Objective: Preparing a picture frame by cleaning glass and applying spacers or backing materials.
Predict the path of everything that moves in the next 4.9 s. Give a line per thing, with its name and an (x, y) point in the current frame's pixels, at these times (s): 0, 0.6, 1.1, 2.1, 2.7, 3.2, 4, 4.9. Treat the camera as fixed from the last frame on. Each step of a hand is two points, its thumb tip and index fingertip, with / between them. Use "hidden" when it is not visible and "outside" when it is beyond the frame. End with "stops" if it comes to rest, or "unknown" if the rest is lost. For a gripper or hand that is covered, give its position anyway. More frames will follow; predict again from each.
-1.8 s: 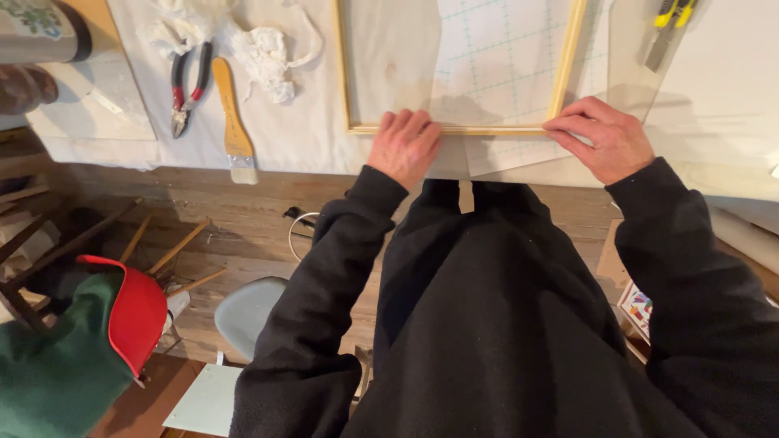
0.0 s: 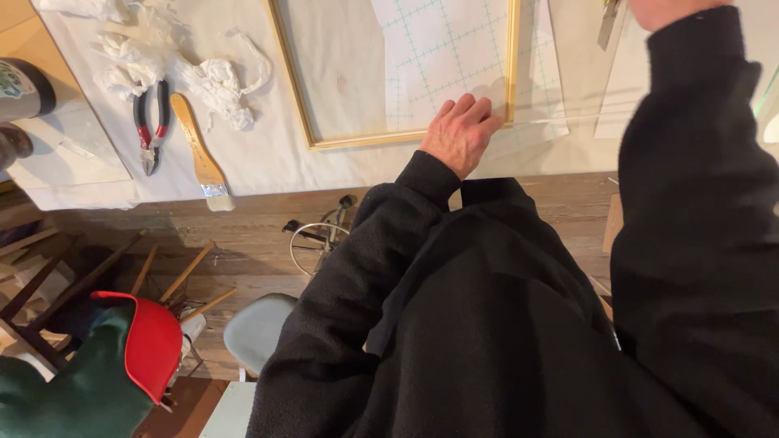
yellow and black utility knife: (610, 15) (651, 215) (539, 205) (527, 185) (523, 182) (519, 181) (614, 218) (496, 213)
thin white plastic spacer strip: (517, 123) (509, 124) (509, 118) (504, 117) (504, 113) (505, 114) (508, 120) (460, 154)
left hand: (484, 133)/(494, 127) (484, 131)/(492, 126) (486, 125)/(497, 117) (481, 128)/(503, 111) (480, 126)/(499, 111) (479, 127)/(498, 113) (486, 134)/(499, 124) (445, 173)/(454, 153)
right hand: outside (601, 194)/(632, 182) (513, 184)/(530, 170) (502, 175)/(516, 150) (497, 173)/(510, 148) (494, 172)/(511, 150) (566, 260)/(627, 191) (490, 225)/(504, 197)

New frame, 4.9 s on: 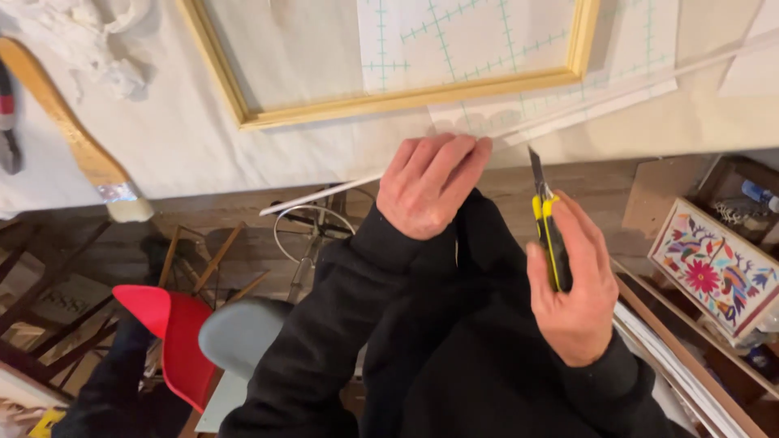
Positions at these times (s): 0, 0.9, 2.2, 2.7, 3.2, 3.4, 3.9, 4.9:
yellow and black utility knife: (550, 231) (518, 195) (514, 191) (509, 186) (505, 190) (506, 189) (505, 191) (606, 303)
thin white plastic spacer strip: (493, 139) (477, 130) (477, 134) (475, 135) (468, 139) (466, 139) (465, 142) (378, 241)
left hand: (468, 169)/(483, 139) (462, 162)/(487, 128) (465, 163)/(488, 128) (466, 166)/(482, 133) (462, 166)/(475, 137) (461, 168)/(477, 138) (460, 171)/(476, 141) (466, 219)/(471, 211)
right hand: (536, 244)/(563, 205) (514, 215)/(525, 173) (509, 215)/(524, 167) (503, 218)/(516, 163) (499, 218)/(511, 164) (500, 219)/(512, 165) (498, 220)/(510, 167) (592, 288)/(602, 252)

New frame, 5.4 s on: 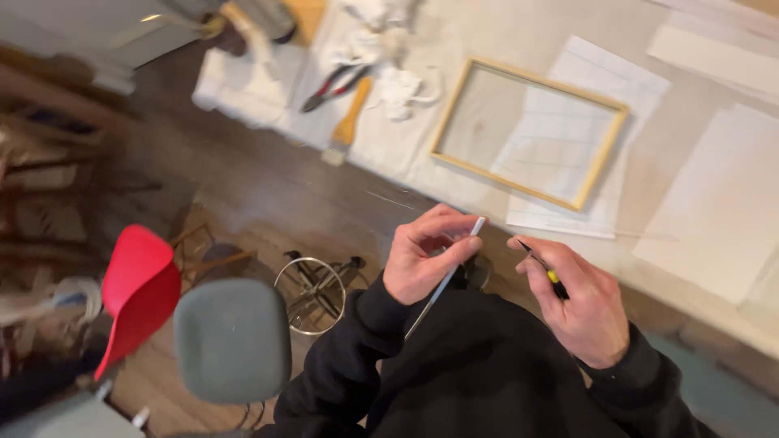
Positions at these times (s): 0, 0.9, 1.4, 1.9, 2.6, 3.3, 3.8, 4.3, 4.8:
yellow and black utility knife: (551, 276) (415, 358) (266, 361) (216, 340) hidden hidden hidden hidden hidden
thin white plastic spacer strip: (443, 283) (362, 410) (237, 416) (198, 394) (206, 367) (213, 363) (220, 359) (215, 359) (222, 356)
left hand: (476, 244)/(483, 221) (370, 355)/(361, 327) (242, 359)/(229, 331) (206, 341)/(189, 316) (206, 323)/(200, 297) (213, 317)/(206, 291) (216, 315)/(216, 290) (214, 315)/(210, 290) (220, 313)/(217, 287)
right hand: (526, 263)/(521, 235) (389, 339)/(369, 334) (266, 342)/(222, 341) (219, 324)/(176, 322) (203, 309)/(156, 309) (204, 307)/(157, 304) (204, 311)/(161, 305) (207, 306)/(164, 303) (209, 307)/(164, 302)

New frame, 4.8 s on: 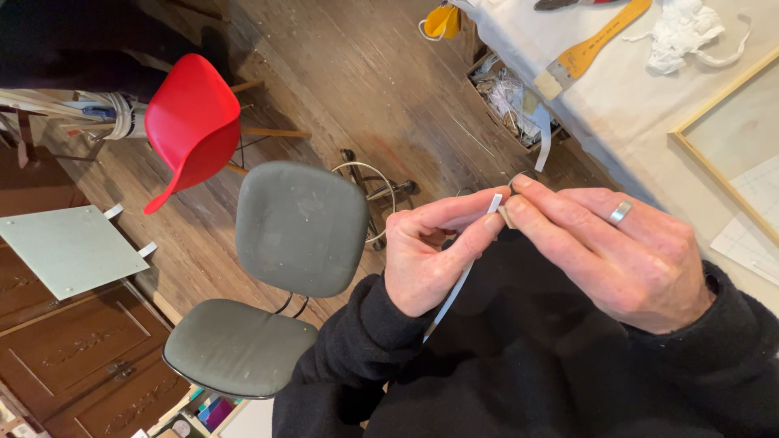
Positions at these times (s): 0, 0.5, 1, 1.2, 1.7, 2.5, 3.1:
thin white plastic spacer strip: (465, 273) (469, 272) (469, 271) (468, 271) (469, 271) (482, 231) (508, 184)
left hand: (496, 225)/(501, 191) (500, 225)/(504, 188) (500, 224)/(504, 187) (497, 223)/(501, 187) (499, 223)/(503, 187) (524, 238)/(522, 213) (510, 245)/(509, 232)
right hand: (550, 225)/(522, 190) (545, 216)/(524, 185) (546, 214)/(526, 184) (549, 216)/(523, 184) (555, 225)/(529, 186) (545, 229)/(550, 214) (525, 243)/(531, 235)

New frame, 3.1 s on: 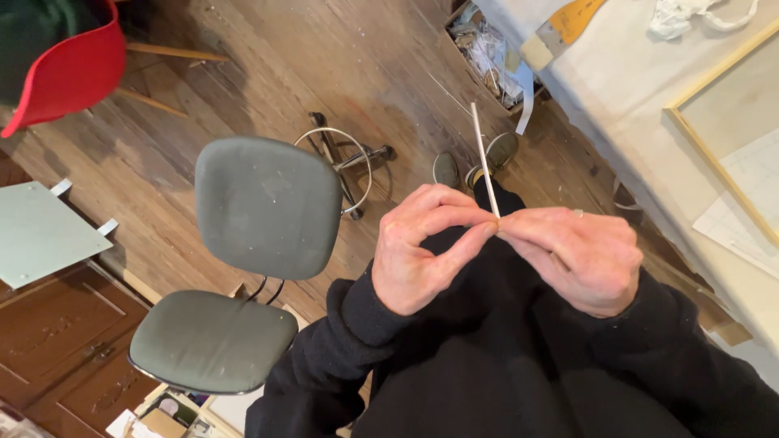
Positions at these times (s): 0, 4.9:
left hand: (489, 231)/(487, 218) (490, 59)/(485, 55)

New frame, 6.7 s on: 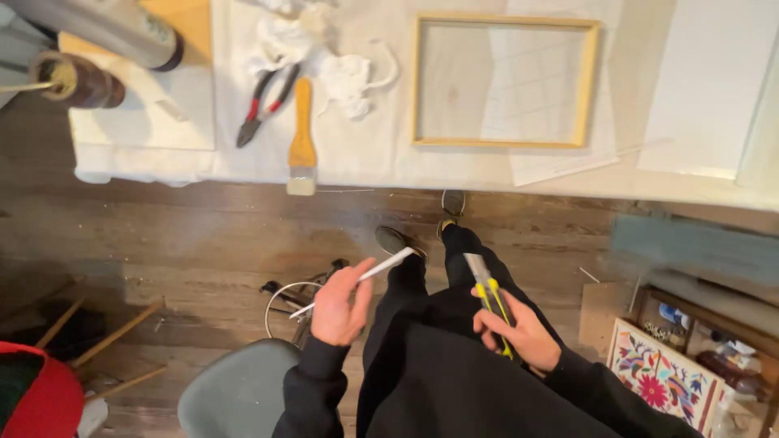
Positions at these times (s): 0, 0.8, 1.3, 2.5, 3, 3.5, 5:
yellow and black utility knife: (492, 304) (635, 66) (656, 59) stops
thin white plastic spacer strip: (353, 282) (452, 232) (445, 222) (444, 222) (448, 217) stops
left hand: (368, 282)/(371, 262) (471, 238)/(476, 221) (466, 225)/(468, 207) (463, 226)/(467, 207) (468, 221)/(471, 203) stops
right hand: (494, 301)/(486, 281) (614, 101)/(633, 70) (598, 130)/(579, 124) (597, 134)/(593, 129) (594, 129)/(589, 122) (589, 128)/(586, 119) (597, 129)/(604, 129)

